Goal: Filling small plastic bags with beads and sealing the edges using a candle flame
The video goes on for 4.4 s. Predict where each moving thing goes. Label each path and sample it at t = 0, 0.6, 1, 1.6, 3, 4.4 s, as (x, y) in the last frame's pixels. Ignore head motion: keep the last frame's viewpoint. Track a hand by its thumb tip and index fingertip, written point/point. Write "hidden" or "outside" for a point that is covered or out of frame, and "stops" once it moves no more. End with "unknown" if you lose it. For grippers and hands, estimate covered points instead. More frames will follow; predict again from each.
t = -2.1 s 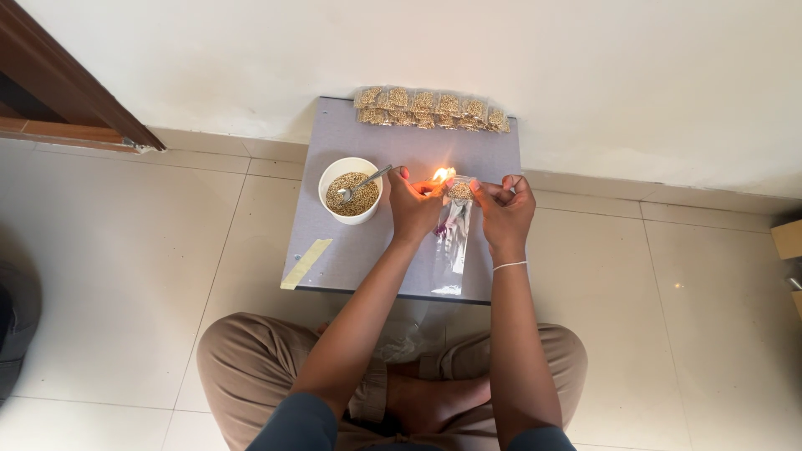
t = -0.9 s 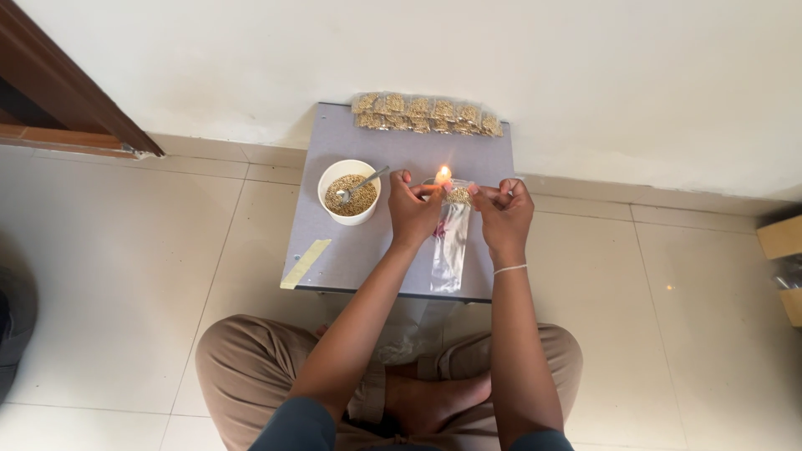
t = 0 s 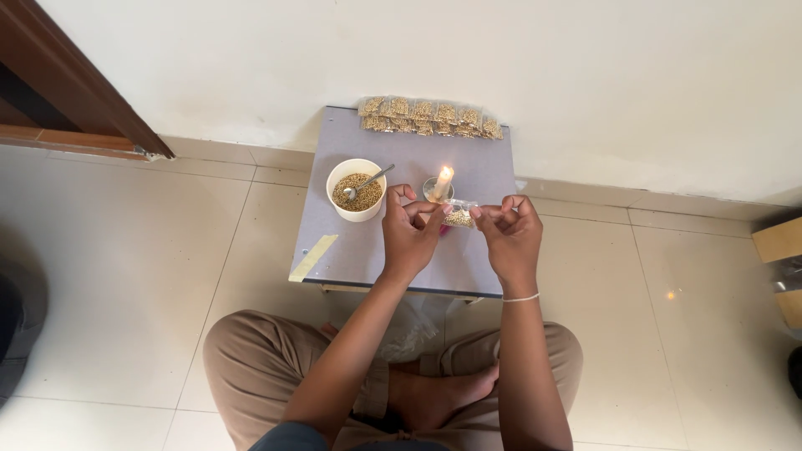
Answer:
long clear plastic bag with beads: (459, 219) (472, 272) (468, 323) (461, 376) (444, 211) (441, 209)
left hand: (446, 208)/(417, 198) (462, 264)/(434, 241) (457, 314)/(427, 287) (452, 357)/(417, 332) (431, 195)/(411, 181) (430, 186)/(409, 174)
right hand: (472, 209)/(500, 211) (491, 264)/(522, 258) (486, 307)/(501, 279) (487, 349)/(504, 332) (451, 195)/(471, 188) (450, 183)/(474, 179)

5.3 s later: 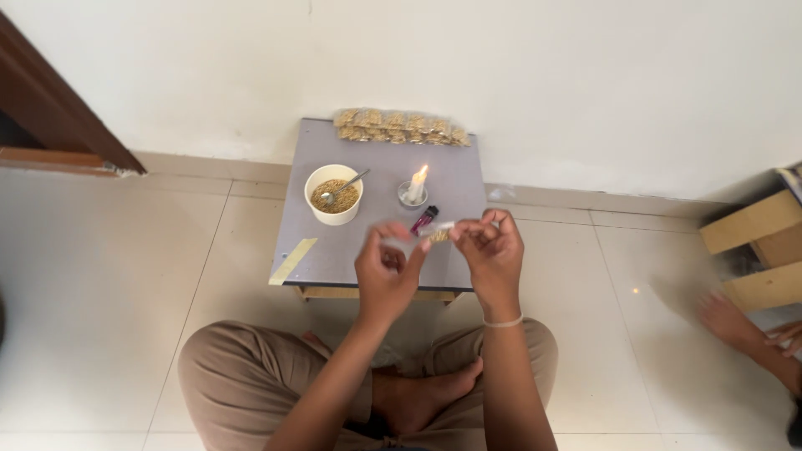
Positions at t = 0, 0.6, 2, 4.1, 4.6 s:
long clear plastic bag with beads: (437, 234) (457, 330) (438, 387) (416, 401) (445, 409)
left hand: (426, 243)/(406, 233) (459, 330)/(464, 305) (437, 435)/(440, 391) (417, 404)/(439, 379) (452, 407)/(469, 422)
right hand: (449, 230)/(479, 222) (469, 319)/(448, 324) (445, 342)/(433, 308) (432, 440)/(413, 402) (457, 380)/(439, 378)

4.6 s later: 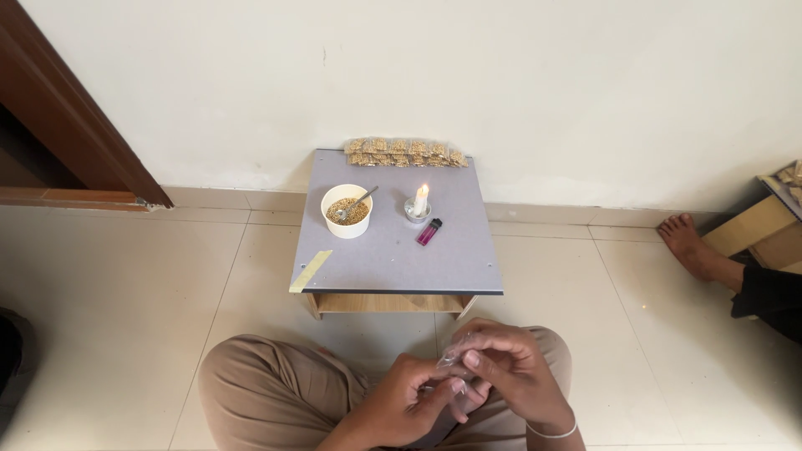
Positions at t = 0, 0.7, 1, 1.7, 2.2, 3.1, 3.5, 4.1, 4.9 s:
long clear plastic bag with beads: (455, 381) (402, 357) (368, 358) (390, 355) (396, 370) (365, 367) (368, 363) (373, 364) (366, 355)
metal spoon: (356, 203) (356, 203) (356, 203) (356, 203) (356, 203) (356, 203) (360, 214) (387, 229) (388, 231)
white paper cup of beads: (347, 212) (347, 212) (347, 212) (347, 212) (347, 212) (347, 212) (352, 221) (364, 231) (365, 231)
left hand: (462, 380)/(478, 395) (415, 349)/(425, 341) (366, 344)/(383, 331) (398, 326)/(405, 334) (412, 325)/(418, 320) (357, 324)/(364, 322) (362, 320)/(370, 319) (369, 312)/(378, 309) (363, 289)/(365, 280)
right hand: (465, 353)/(448, 352) (418, 337)/(410, 329) (378, 333)/(368, 316) (400, 322)/(397, 320) (412, 321)/(409, 319) (359, 202)/(368, 187) (368, 216)/(370, 194) (400, 218)/(400, 207) (404, 221)/(400, 221)

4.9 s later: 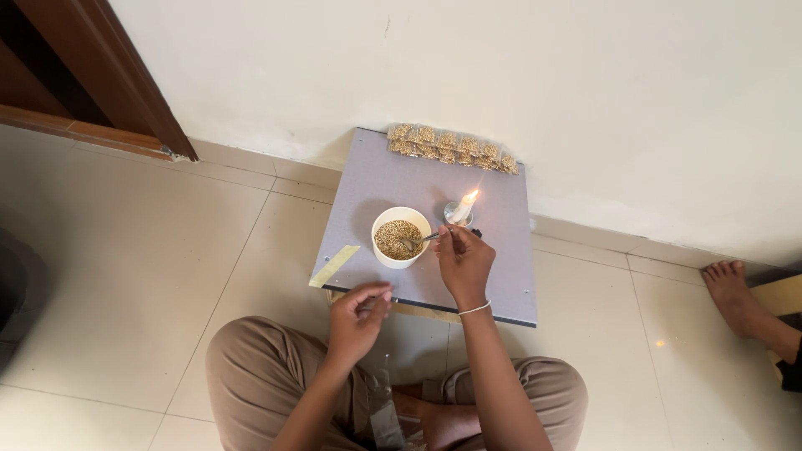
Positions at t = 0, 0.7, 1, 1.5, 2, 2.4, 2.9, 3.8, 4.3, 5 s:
long clear plastic bag with beads: (381, 370) (375, 363) (376, 365) (380, 366) (380, 360) (374, 340) (353, 327) (353, 328) (384, 331) (368, 331)
metal spoon: (425, 239) (417, 238) (414, 239) (424, 225) (427, 219) (430, 217) (434, 216) (434, 210) stops
left hand: (388, 297)/(391, 287) (390, 273)/(393, 265) (392, 270)/(393, 263) (398, 263)/(396, 254) (405, 260)/(403, 252) (403, 251)/(401, 243) (401, 247)/(401, 241) stops
right hand: (444, 230)/(439, 229) (438, 232)/(433, 231) (442, 229)/(436, 230) (454, 216)/(449, 219) (462, 205)/(456, 207) (464, 203)/(460, 206) (468, 202)/(462, 203) (470, 195)/(466, 197) stops

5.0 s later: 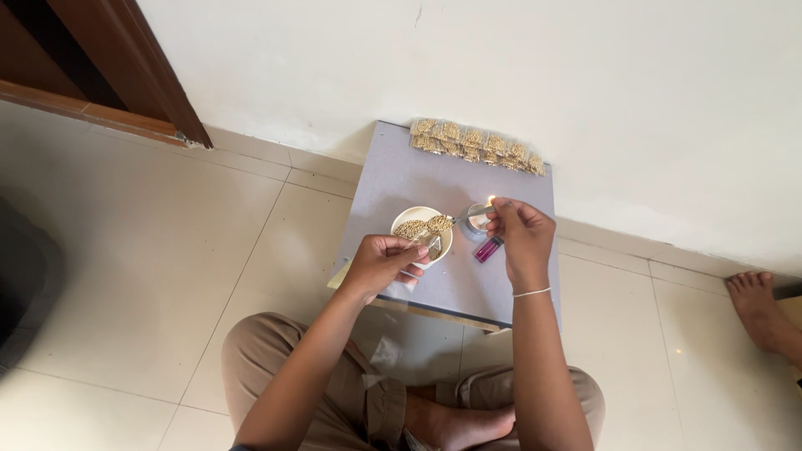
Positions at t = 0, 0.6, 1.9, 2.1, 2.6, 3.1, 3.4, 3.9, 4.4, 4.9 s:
long clear plastic bag with beads: (388, 341) (393, 343) (406, 341) (435, 344) (425, 405) (428, 403) (459, 413) (509, 425) (604, 411) (652, 426)
metal spoon: (462, 217) (467, 215) (454, 225) (455, 242) (496, 313) (467, 239) (458, 239) (444, 238) (431, 237) (431, 237)
left hand: (427, 251)/(425, 251) (428, 249)/(426, 251) (426, 238)/(431, 238) (437, 250)/(441, 241) (455, 283)/(462, 267) (438, 301)/(444, 282) (462, 296)/(475, 275) (541, 354)/(549, 297) (566, 429)/(586, 417) outside
right hand: (497, 204)/(491, 202) (503, 198)/(495, 196) (476, 205)/(469, 205) (474, 223)/(467, 219) (546, 273)/(539, 271) (483, 219)/(475, 221) (486, 237)/(489, 218) (526, 346)/(537, 345) (755, 321)/(736, 342) outside

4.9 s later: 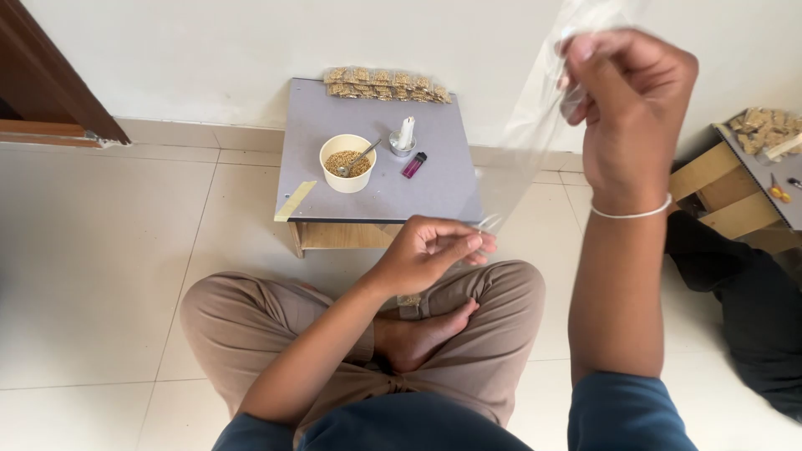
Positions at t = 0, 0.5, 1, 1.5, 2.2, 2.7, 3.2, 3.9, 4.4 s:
long clear plastic bag with beads: (508, 182) (575, 211) (512, 282) (519, 272) (528, 329) (540, 311) (523, 284) (521, 282) (487, 261)
left hand: (478, 242)/(492, 241) (502, 296)/(516, 290) (561, 243)/(586, 202) (576, 214)/(585, 171) (544, 324)/(539, 319) (544, 338)/(546, 340) (536, 287)/(538, 288) (523, 278)/(527, 276) (491, 248)/(497, 240)
right hand: (603, 34)/(601, 49) (716, 53)/(701, 69) (603, 262)/(542, 289) (513, 305)/(510, 285) (550, 306)/(552, 277) (572, 291)/(587, 249) (546, 282)/(541, 278) (525, 281)/(527, 271) (497, 258)/(500, 247)

